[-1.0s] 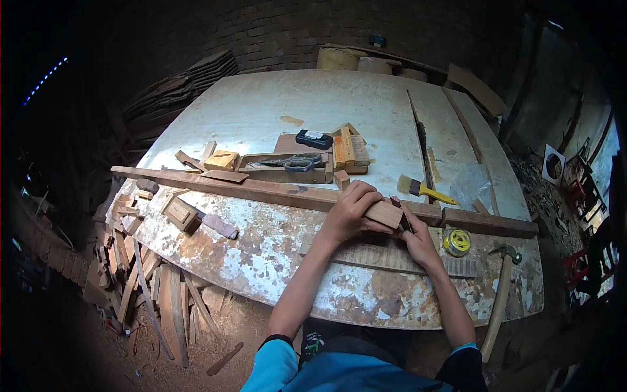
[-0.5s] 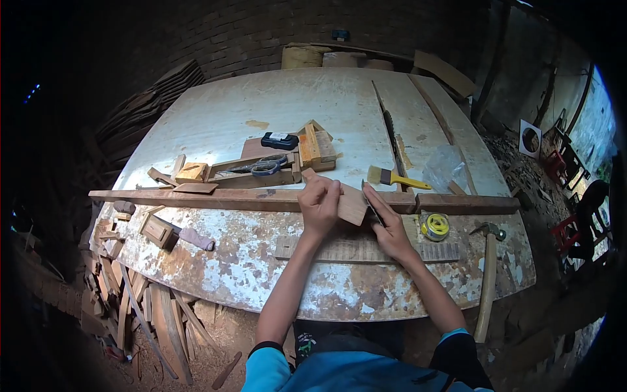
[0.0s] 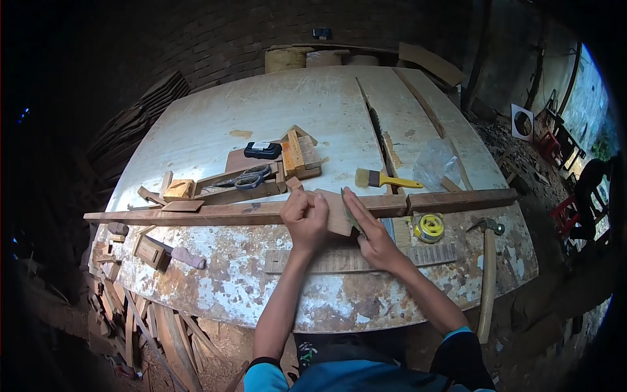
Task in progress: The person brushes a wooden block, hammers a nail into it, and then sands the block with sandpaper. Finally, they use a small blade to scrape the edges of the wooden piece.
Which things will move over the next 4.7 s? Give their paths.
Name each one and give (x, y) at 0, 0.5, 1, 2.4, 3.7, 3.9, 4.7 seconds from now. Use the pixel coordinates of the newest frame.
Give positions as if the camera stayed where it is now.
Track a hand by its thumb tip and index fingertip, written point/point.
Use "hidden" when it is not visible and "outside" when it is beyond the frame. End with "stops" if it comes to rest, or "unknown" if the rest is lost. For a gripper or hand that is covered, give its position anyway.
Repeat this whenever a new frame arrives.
rectangular wooden block: (332, 212) (335, 211) (337, 215) (350, 215) stops
green piece of sandpaper: (351, 211) (354, 208) (357, 214) (374, 213) stops
left hand: (320, 194)/(317, 205) (322, 197)/(318, 208) (327, 197)/(325, 207) (335, 194)/(332, 205) stops
right hand: (365, 234)/(346, 193) (371, 232)/(349, 191) (371, 235)/(348, 195) (378, 229)/(361, 191) (377, 228)/(363, 193) (377, 228)/(365, 196) unknown

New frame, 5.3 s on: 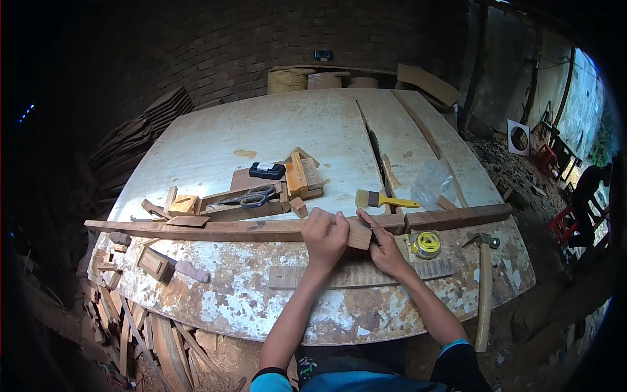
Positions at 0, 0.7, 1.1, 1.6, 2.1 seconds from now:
rectangular wooden block: (353, 233) (353, 232) (354, 233) (352, 241) (334, 251)
green piece of sandpaper: (370, 231) (372, 234) (376, 237) (367, 225) (367, 216)
left hand: (339, 214)/(335, 224) (340, 215)/(335, 224) (339, 214)/(336, 223) (341, 219)/(333, 229) (311, 231)/(314, 242)
right hand: (374, 243)/(361, 210) (376, 244)/(361, 211) (379, 244)/(364, 215) (372, 242)/(355, 211) (363, 234)/(372, 203)

